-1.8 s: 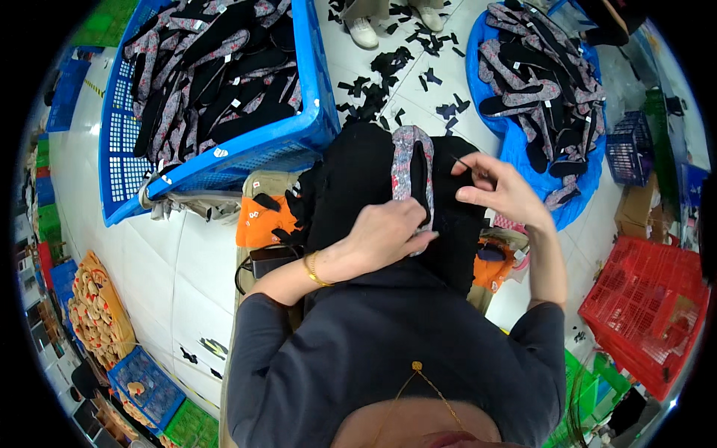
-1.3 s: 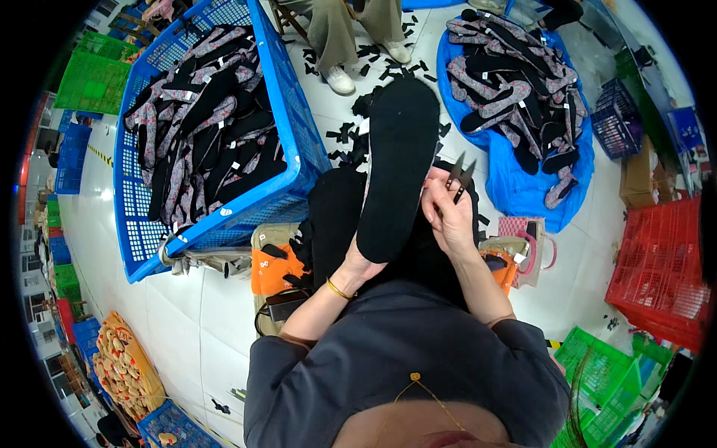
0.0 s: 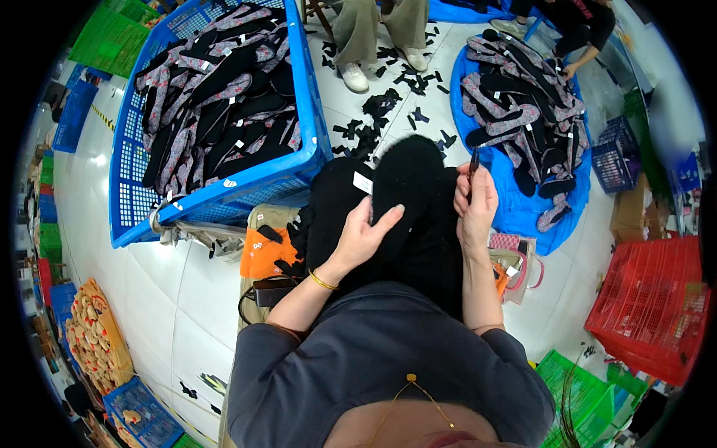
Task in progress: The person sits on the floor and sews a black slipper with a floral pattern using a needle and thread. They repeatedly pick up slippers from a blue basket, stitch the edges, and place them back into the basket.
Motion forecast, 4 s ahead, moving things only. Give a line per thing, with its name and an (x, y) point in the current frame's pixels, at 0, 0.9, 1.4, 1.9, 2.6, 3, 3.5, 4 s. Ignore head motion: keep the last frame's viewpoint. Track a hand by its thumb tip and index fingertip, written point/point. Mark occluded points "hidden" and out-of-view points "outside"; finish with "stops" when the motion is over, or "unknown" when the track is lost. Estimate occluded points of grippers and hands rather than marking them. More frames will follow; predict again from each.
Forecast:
small black thread snips: (474, 166) (496, 130) (494, 129) (475, 160) (444, 209) (447, 179) (452, 183) (448, 194)
floral slipper with black sole: hidden hidden (260, 108) (350, 88) (409, 176) (407, 196) (406, 212) (415, 200)
left hand: (399, 209)/(392, 205) (262, 127)/(258, 124) (267, 83)/(259, 80) (307, 41)/(323, 57) (408, 179)/(415, 166) (398, 194)/(415, 191) (401, 209)/(419, 208) (417, 211)/(407, 182)
right hand: (476, 171)/(460, 170) (502, 128)/(496, 122) (470, 122)/(466, 123) (399, 157)/(418, 108) (416, 213)/(425, 192) (443, 182)/(446, 171) (445, 187)/(451, 173) (437, 199)/(451, 183)

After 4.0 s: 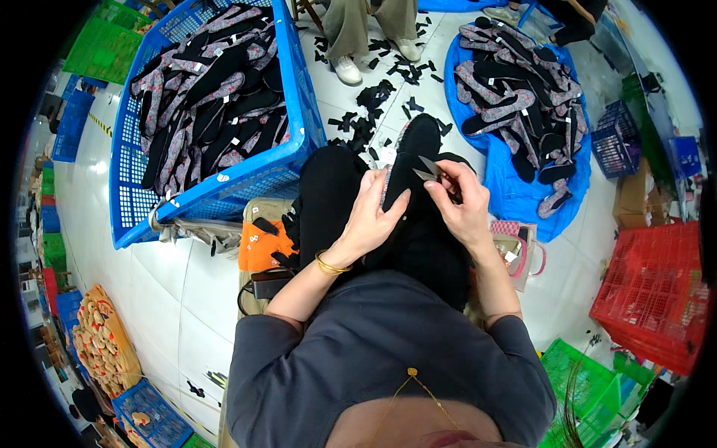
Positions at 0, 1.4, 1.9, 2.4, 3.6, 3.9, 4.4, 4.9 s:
small black thread snips: (438, 177) (479, 149) (453, 122) (440, 152) (413, 185) (411, 187) (415, 194) (433, 207)
floral slipper with black sole: (406, 185) (407, 178) (413, 171) (395, 202) (383, 197) (383, 198) (387, 204) (392, 197)
left hand: (408, 196)/(397, 168) (404, 187)/(421, 150) (392, 229)/(394, 198) (382, 209)/(410, 186) (398, 176)/(404, 166) (397, 169)/(405, 158) (379, 212)/(386, 197) (385, 209)/(384, 189)
right hand: (427, 183)/(440, 166) (450, 148)/(455, 136) (434, 115)/(436, 120) (442, 164)/(436, 156) (400, 198)/(409, 180) (399, 202)/(408, 186) (398, 214)/(391, 191) (406, 208)/(416, 205)

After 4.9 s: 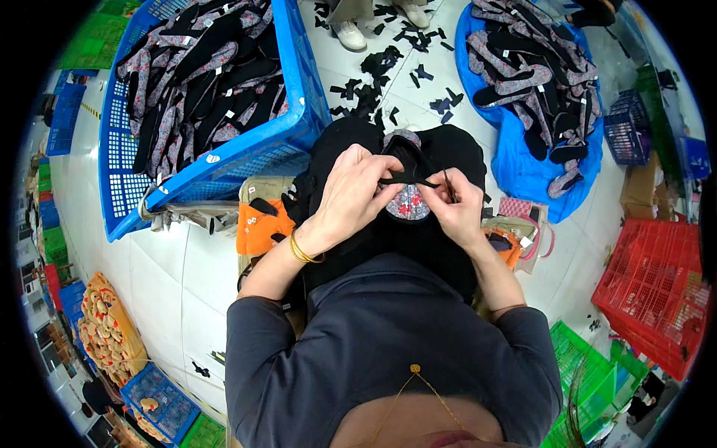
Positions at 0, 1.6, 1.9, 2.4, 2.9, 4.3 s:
small black thread snips: (450, 188) (436, 204) (435, 179) (426, 175) hidden (499, 58)
floral slipper with black sole: (406, 176) (401, 186) (401, 185) (395, 183) (438, 105) hidden
left hand: (398, 190)/(398, 168) (411, 187)/(405, 181) (408, 183)/(398, 179) (402, 174)/(395, 170) (229, 84)/(239, 87) (383, 83)/(375, 44)
right hand: (421, 188)/(432, 185) (425, 202)/(425, 187) (439, 189)/(448, 175) (430, 181)/(445, 171) (455, 94)/(459, 99) (429, 78)/(442, 10)

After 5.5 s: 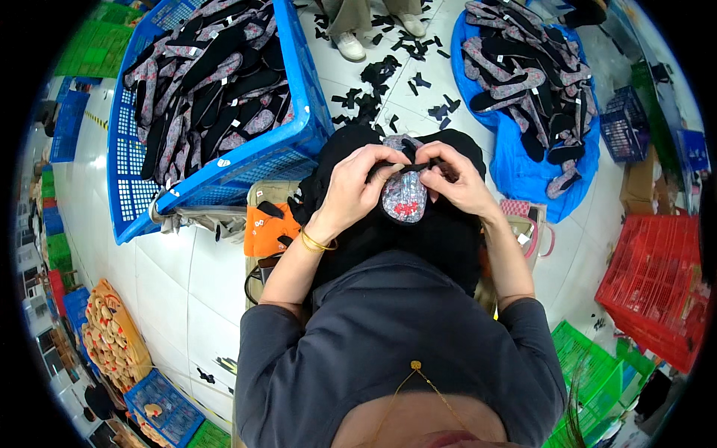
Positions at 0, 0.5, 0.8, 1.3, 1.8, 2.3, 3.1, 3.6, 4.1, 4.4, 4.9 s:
small black thread snips: (441, 170) (457, 169) (438, 167) (435, 164) (402, 167) (391, 172) (408, 186) (429, 223) (459, 213) (452, 210) (453, 195)
floral slipper with black sole: (404, 179) (416, 178) (404, 184) (386, 181) (373, 186) (370, 190) (381, 188) (425, 112) (463, 96) (452, 96) (454, 105)
left hand: (394, 166)/(394, 159) (417, 198)/(410, 172) (392, 208)/(401, 181) (365, 178)/(380, 170) (369, 163)/(374, 150) (370, 166)/(375, 153) (355, 202)/(365, 206) (394, 176)/(397, 180) (407, 159)/(412, 154) (398, 158)/(402, 158) (412, 156)/(426, 148)
right hand: (421, 178)/(420, 165) (430, 189)/(436, 180) (416, 186)/(422, 181) (411, 171)/(414, 162) (390, 179)/(395, 157) (377, 184)/(389, 164) (389, 205)/(387, 188) (429, 203)/(417, 193) (452, 192)/(450, 181) (447, 190)/(445, 177) (441, 176)/(439, 163)

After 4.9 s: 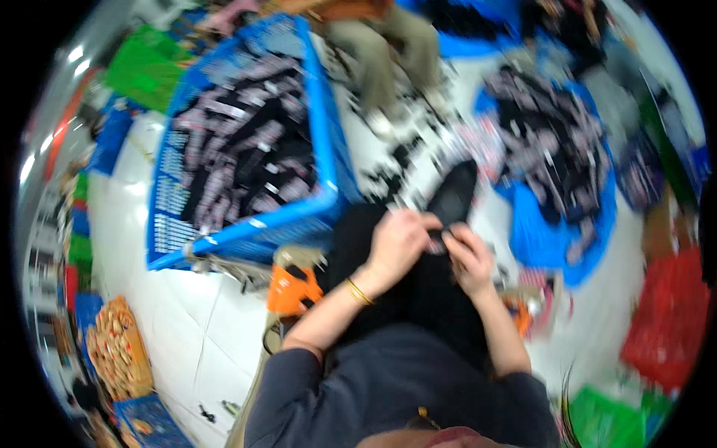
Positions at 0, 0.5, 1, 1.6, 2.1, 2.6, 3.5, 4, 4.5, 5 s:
small black thread snips: (458, 267) (459, 253) (466, 247) (473, 227) (464, 232) (464, 233) (508, 236) (464, 266) (467, 247) (498, 225)
floral slipper with black sole: (459, 183) (451, 181) (451, 189) (449, 194) (444, 195) (446, 195) (484, 207) (403, 255) (409, 265) (410, 267)
left hand: (422, 232)/(434, 224) (438, 242)/(441, 222) (439, 232)/(437, 229) (436, 223)/(435, 220) (438, 223)/(439, 221) (439, 229)/(440, 226) (431, 283)/(437, 275) (396, 226)/(424, 221) (396, 238)/(414, 235) (400, 240)/(411, 232)
right hand: (449, 250)/(446, 237) (452, 242)/(450, 235) (453, 236)/(455, 230) (465, 232)/(461, 215) (463, 240)/(462, 223) (463, 239)/(461, 225) (481, 231)/(478, 224) (441, 263)/(433, 260) (441, 241)/(433, 238) (468, 222)/(463, 226)

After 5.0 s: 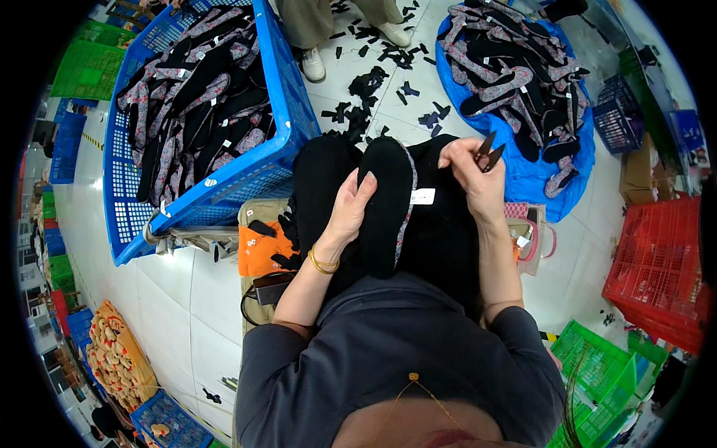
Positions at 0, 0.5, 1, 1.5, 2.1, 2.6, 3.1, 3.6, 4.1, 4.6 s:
small black thread snips: (487, 153) (433, 168) (465, 141) (433, 179) (472, 144) (483, 138) (512, 107) (479, 147) (462, 169) hidden
floral slipper with black sole: (388, 205) (384, 213) (388, 210) (391, 212) (403, 200) (426, 187) (444, 178) (413, 116) (417, 161) hidden
left hand: (373, 176)/(385, 166) (373, 176)/(389, 171) (374, 173)/(388, 172) (378, 172)/(397, 175) (400, 172)/(398, 168) (442, 190)/(422, 161) (415, 197)/(455, 189) (420, 181)/(398, 154) (402, 222)/(389, 177) (185, 98)/(190, 95)
right hand: (451, 149)/(446, 154) (407, 171)/(409, 174) (449, 138)/(446, 135) (428, 188)/(430, 171) (460, 161)/(459, 146) (451, 148)/(447, 135) (493, 98)/(476, 98) (458, 142)/(441, 140) (439, 175)/(433, 167) (497, 85)/(482, 71)

